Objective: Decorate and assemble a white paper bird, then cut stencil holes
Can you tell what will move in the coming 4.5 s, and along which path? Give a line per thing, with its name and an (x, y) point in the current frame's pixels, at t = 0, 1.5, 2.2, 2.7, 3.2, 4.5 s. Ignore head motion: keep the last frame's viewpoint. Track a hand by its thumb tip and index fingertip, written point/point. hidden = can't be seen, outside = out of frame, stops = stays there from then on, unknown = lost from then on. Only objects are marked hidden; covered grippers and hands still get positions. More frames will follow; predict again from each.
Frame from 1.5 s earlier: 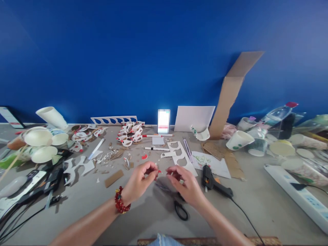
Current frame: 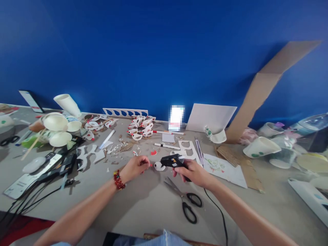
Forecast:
black hot glue gun: (174, 162) (157, 158) (157, 158) (158, 158) (158, 158) (162, 150)
left hand: (151, 165)/(149, 168) (154, 187)/(156, 183) stops
right hand: (177, 168)/(175, 174) (163, 162)/(170, 170) (163, 162)/(171, 170) (163, 162)/(170, 169) (164, 162)/(171, 169) (166, 155)/(170, 163)

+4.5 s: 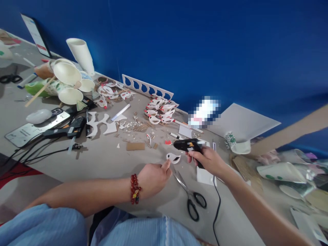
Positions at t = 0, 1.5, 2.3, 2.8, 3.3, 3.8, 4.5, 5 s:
black hot glue gun: (189, 146) (230, 194) stops
white paper bird: (174, 159) (175, 160) (177, 164) stops
tiny red paper beak: hidden (167, 155) (172, 161) stops
left hand: (163, 178)/(165, 173) (167, 155)/(164, 156) (174, 160)/(167, 162) (173, 161)/(167, 163) (172, 161)/(168, 162) (172, 158)/(169, 161) stops
right hand: (189, 151)/(190, 160) (176, 164)/(176, 157) (180, 170)/(178, 159) stops

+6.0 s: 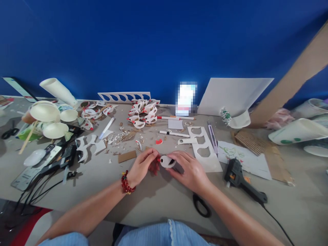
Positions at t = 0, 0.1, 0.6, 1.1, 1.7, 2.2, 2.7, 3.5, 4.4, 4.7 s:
white paper bird: (168, 162) (167, 163) (167, 165) (168, 163) (169, 161) (168, 161) (168, 163) (168, 159) (179, 149) (174, 152)
tiny red paper beak: (159, 159) (159, 161) (158, 164) (159, 162) (160, 159) (160, 159) (159, 161) (160, 156) (171, 147) (166, 150)
left hand: (157, 152)/(159, 159) (158, 155)/(158, 161) (159, 160)/(157, 163) (157, 155)/(155, 162) (156, 155)/(161, 152) (164, 166)/(164, 159) (166, 168)/(166, 158) (163, 165)/(164, 149) (167, 159)/(167, 158) (163, 172)/(163, 171)
right hand: (170, 167)/(167, 158) (169, 168)/(167, 158) (169, 170)/(166, 159) (171, 168)/(168, 157) (170, 167)/(170, 157) (170, 167)/(169, 157) (169, 169)/(169, 159) (174, 163)/(172, 155) (184, 154)/(182, 148) (180, 158)/(177, 151)

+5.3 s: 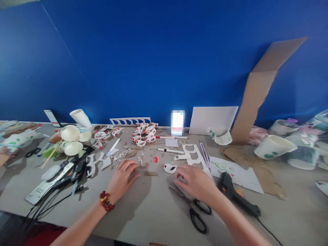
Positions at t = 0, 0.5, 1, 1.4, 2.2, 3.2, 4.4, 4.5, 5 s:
black-handled scissors: (192, 204) (192, 205) (183, 181) (176, 183) (175, 185) stops
brown cardboard strip: (130, 171) (131, 170) (145, 162) (159, 165) (159, 170) (160, 170) (163, 175) stops
left hand: (139, 174)/(139, 166) (131, 172)/(130, 169) (148, 164)/(147, 169) (161, 165)/(162, 170) (162, 169)/(161, 175) (161, 170)/(162, 176) (165, 175)/(162, 182) stops
right hand: (179, 180)/(179, 179) (207, 216)/(202, 209) (189, 190)/(186, 187) (177, 194)/(182, 191) (172, 189)/(181, 195) (172, 188)/(183, 196) (170, 191)/(181, 196) stops

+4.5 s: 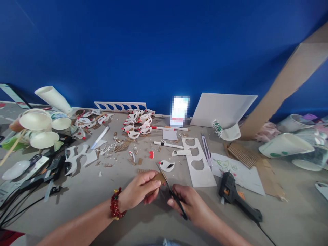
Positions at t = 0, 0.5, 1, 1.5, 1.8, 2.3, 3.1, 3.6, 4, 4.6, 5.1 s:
black-handled scissors: (172, 194) (173, 196) (174, 198) (173, 198) (173, 197) (173, 195) (173, 196) (173, 198) (192, 207) (191, 210) (205, 197)
brown cardboard strip: (158, 179) (158, 178) (157, 178) (157, 177) (156, 177) (156, 177) (157, 180) (153, 177) (139, 169) (123, 159) (123, 159)
small cardboard sliver: hidden hidden hidden hidden hidden hidden (148, 170) (148, 170) (148, 170) (158, 170) (169, 169)
left hand: (161, 181)/(157, 188) (160, 180)/(158, 188) (160, 180)/(158, 187) (161, 179)/(157, 186) (160, 179)/(159, 185) (160, 178)/(159, 185) (163, 181)/(162, 190) (155, 177)/(154, 185) (128, 158)/(131, 156) (152, 167)/(152, 170) (165, 173)/(167, 171)
right hand: (166, 201)/(180, 203) (167, 204)/(179, 205) (170, 207)/(179, 208) (168, 206)/(179, 207) (168, 204)/(180, 208) (166, 203)/(182, 207) (164, 206)/(180, 206) (170, 204)/(183, 207) (203, 214)/(199, 206) (194, 203)/(196, 209) (179, 202)/(175, 193)

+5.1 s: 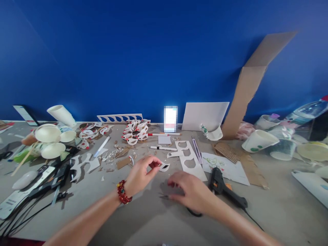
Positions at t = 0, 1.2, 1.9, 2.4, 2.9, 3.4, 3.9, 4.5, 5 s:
small cardboard sliver: (162, 164) (165, 173) stops
left hand: (159, 167)/(161, 166) (165, 174)/(163, 174) (165, 174)/(163, 178) (163, 174)/(162, 177) (164, 173)/(162, 177) (164, 174)/(161, 178) (162, 170)/(163, 176) (164, 171)/(165, 173) (162, 170)/(163, 172)
right hand: (173, 192)/(170, 186) (166, 172)/(167, 174) (167, 170)/(168, 176) (165, 174)/(166, 175) (166, 175)/(166, 176) (167, 178)/(163, 178) (169, 180)/(161, 177) (167, 175)/(165, 175) (166, 176)/(166, 175)

